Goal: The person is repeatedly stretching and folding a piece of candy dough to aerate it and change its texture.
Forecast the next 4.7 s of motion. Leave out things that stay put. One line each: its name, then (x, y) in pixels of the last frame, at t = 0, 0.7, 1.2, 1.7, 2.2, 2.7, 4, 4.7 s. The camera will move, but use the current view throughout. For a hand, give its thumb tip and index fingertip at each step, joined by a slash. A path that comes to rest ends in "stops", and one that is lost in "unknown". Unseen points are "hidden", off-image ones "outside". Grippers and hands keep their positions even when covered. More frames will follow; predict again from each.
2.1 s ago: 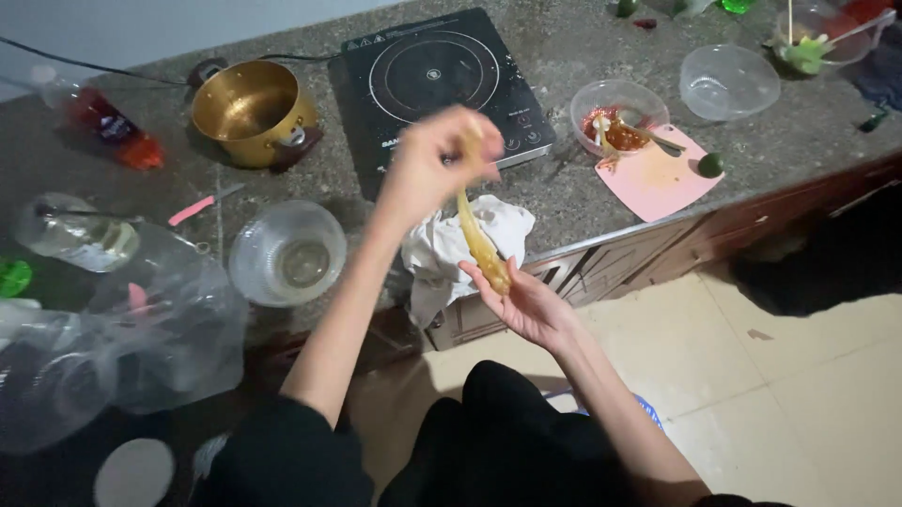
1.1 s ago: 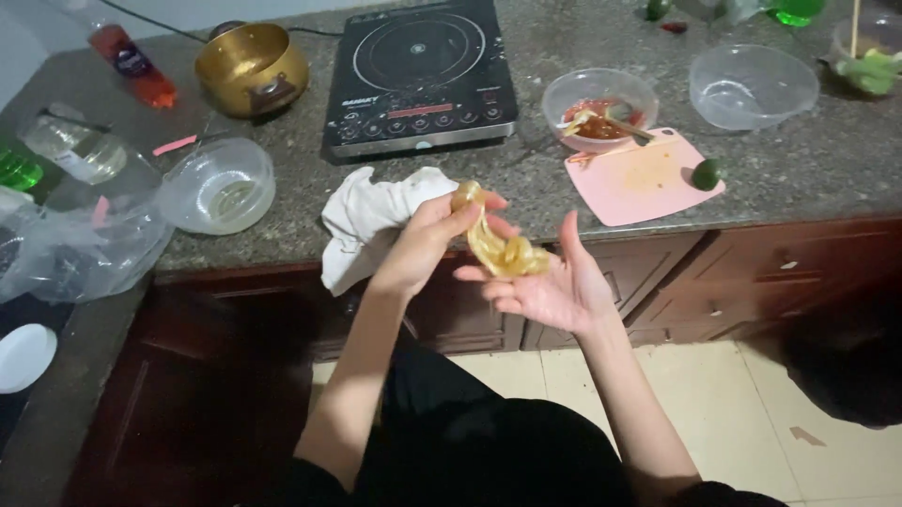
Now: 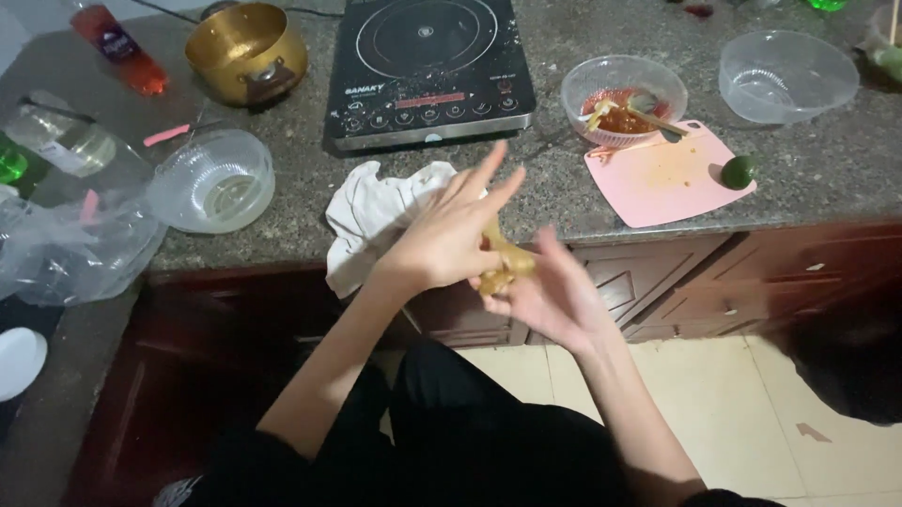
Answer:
golden candy dough: (507, 259) (489, 265) (484, 272) (483, 262) (479, 255) (488, 252) (465, 252) (422, 280)
left hand: (494, 260)/(522, 169) (449, 292)/(450, 266) (467, 200)/(485, 206) (454, 196)/(479, 187) (496, 160)/(512, 161) (516, 279)/(509, 234) (479, 214)/(473, 175) (345, 158)/(426, 162)
right hand: (549, 221)/(475, 248) (461, 305)/(486, 251) (484, 342)/(467, 274) (514, 311)/(472, 266) (500, 284)/(470, 250) (540, 232)/(464, 252) (443, 284)/(464, 255) (446, 275)/(417, 304)

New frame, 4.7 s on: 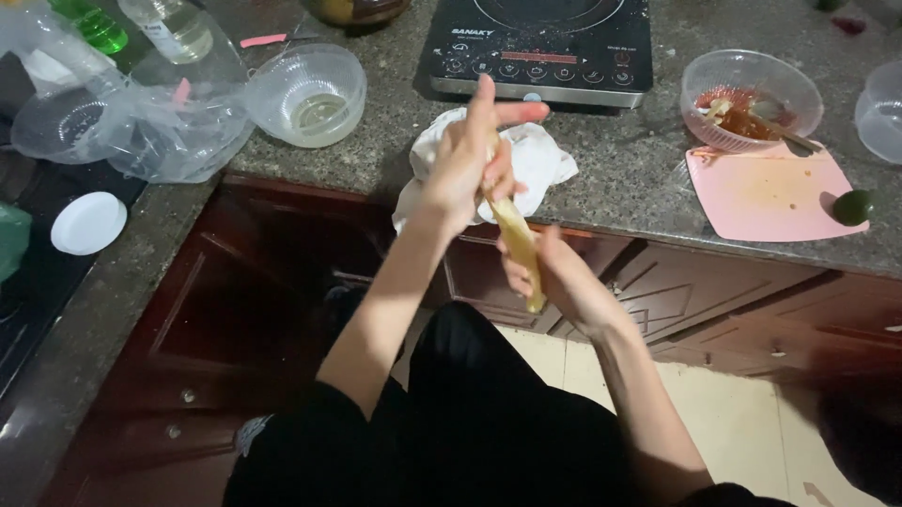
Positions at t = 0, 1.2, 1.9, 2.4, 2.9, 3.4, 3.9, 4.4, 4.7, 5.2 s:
golden candy dough: (516, 232) (551, 168) (432, 210) (342, 201) (364, 184) (512, 140) (478, 134) (478, 97) (564, 97) (571, 89)
left hand: (479, 86)/(547, 113) (486, 213)/(488, 165) (394, 87)/(412, 97) (283, 94)/(302, 75) (367, 26)/(410, 42) (368, 95)/(393, 79) (476, 47)/(495, 55) outside (548, 140)/(566, 70) (574, 46)/(601, 52)
right hand: (547, 231)/(498, 256) (648, 116)/(566, 47) (460, 223)/(426, 256) (361, 240)/(340, 249) (405, 165)/(348, 205) (509, 122)/(493, 108) (485, 172)/(461, 153) (498, 100)/(466, 103) (586, 72)/(529, 86) (556, 104)/(547, 107)

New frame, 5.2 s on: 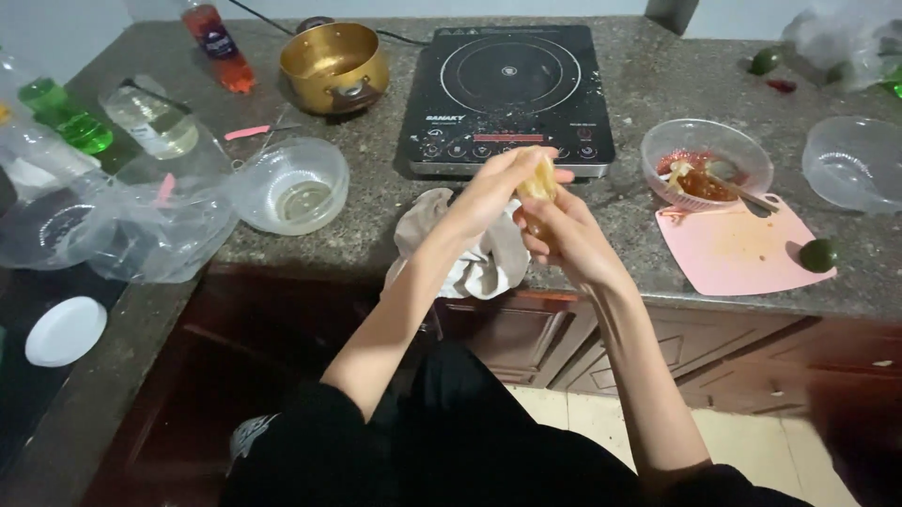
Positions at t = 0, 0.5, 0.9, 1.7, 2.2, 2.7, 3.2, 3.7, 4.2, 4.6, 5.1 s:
golden candy dough: (537, 183) (508, 185) (486, 153) (526, 183) (494, 181) (499, 172) (538, 185) (514, 211) (507, 189) (494, 180) (507, 177)
left hand: (535, 151)/(560, 150) (489, 118)/(506, 123) (442, 25)/(470, 30) (502, 187)/(490, 106) (484, 102)/(501, 98) (526, 134)/(550, 58) (509, 179)/(548, 161) (512, 155)/(524, 148) (489, 122)/(543, 158) (465, 78)/(480, 102) (528, 78)/(549, 66)
right hand: (525, 198)/(517, 197) (534, 171)/(520, 233) (565, 196)/(486, 220) (512, 182)/(498, 167) (508, 218)/(493, 217) (555, 179)/(491, 188) (540, 193)/(528, 174) (521, 273)/(497, 216) (504, 236)/(482, 198) (531, 195)/(493, 220) (538, 204)/(496, 199)

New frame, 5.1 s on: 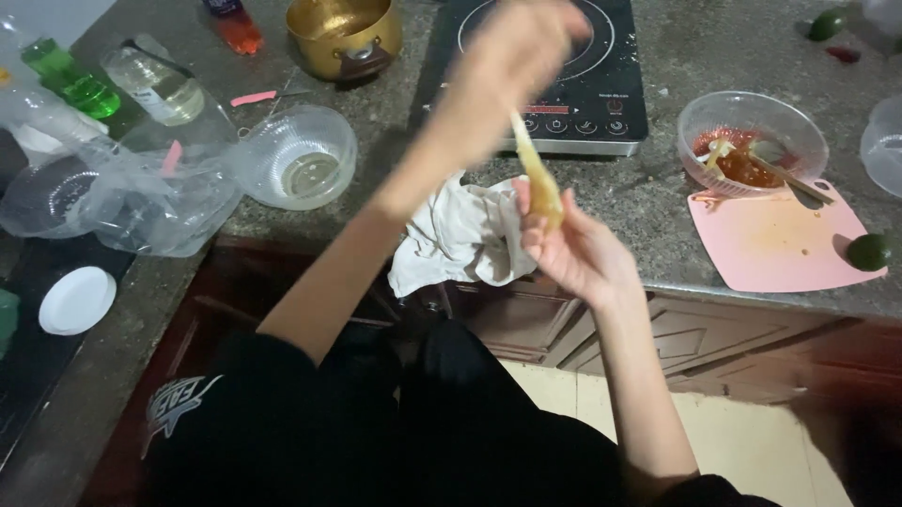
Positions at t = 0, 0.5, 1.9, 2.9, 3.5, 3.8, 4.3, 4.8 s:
golden candy dough: (530, 158) (579, 176) (544, 161) (577, 176) (572, 208) (550, 203) (545, 160) (605, 190)
left hand: (562, 42)/(587, 28) (572, 176)/(593, 109) (555, 85)/(564, 120) (548, 233)/(615, 184) (590, 138)/(594, 165) (534, 88)/(571, 115) (540, 11)/(583, 41) (559, 191)/(572, 192)
right hand: (563, 188)/(516, 181) (628, 140)/(546, 145) (551, 153)/(545, 202) (617, 157)/(558, 151) (633, 163)/(538, 201) (590, 192)/(552, 220) (555, 221)/(518, 195) (592, 178)/(562, 161)

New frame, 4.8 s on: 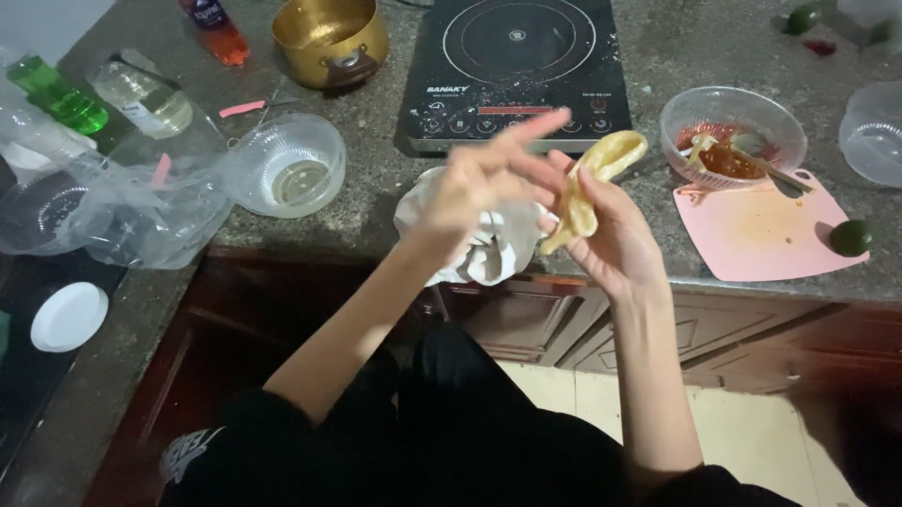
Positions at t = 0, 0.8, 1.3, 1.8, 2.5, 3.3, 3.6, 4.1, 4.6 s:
golden candy dough: (588, 186) (516, 185) (528, 186) (604, 208) (570, 174) (552, 199) (543, 185) (516, 169) (479, 160)
left hand: (542, 189)/(554, 189) (536, 95)/(503, 125) (566, 117)/(586, 105) (570, 259)/(598, 174) (570, 121)/(593, 152) (549, 241)/(554, 120) (547, 159)/(564, 111) (532, 103)/(535, 136) (430, 29)/(461, 69)
right hand: (574, 175)/(545, 160) (517, 226)/(539, 245) (582, 194)/(524, 207) (631, 164)/(579, 168) (551, 180)/(553, 217) (544, 205)/(531, 185) (536, 183)/(541, 134) (520, 198)/(511, 215) (543, 211)/(502, 240)

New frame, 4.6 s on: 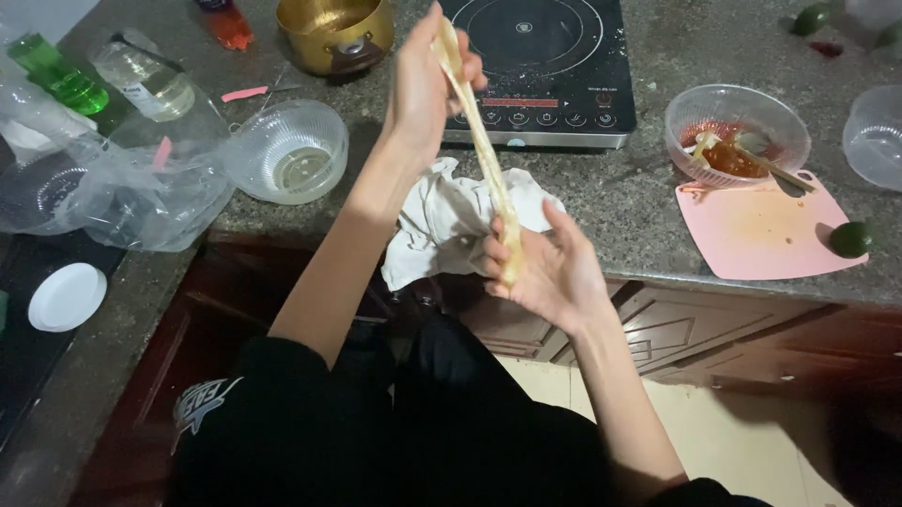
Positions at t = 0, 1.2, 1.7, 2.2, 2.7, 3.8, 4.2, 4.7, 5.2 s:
golden candy dough: (482, 148) (523, 185) (509, 151) (590, 150) (555, 196) (555, 166) (562, 180) (521, 190) (505, 157)
left hand: (437, 12)/(467, 55) (517, 86)/(540, 149) (446, 5)/(503, 55) (542, 197)/(582, 171) (577, 125)/(603, 135) (536, 222)/(582, 201) (522, 118)/(543, 126) (528, 102)/(532, 141) (528, 19)/(495, 72)
right hand: (545, 201)/(502, 230) (540, 191)/(509, 191) (591, 188)/(501, 223) (581, 181)/(546, 144) (578, 173)/(531, 184) (602, 157)/(534, 149) (535, 193)/(545, 148) (491, 209)/(547, 198) (542, 215)/(501, 214)

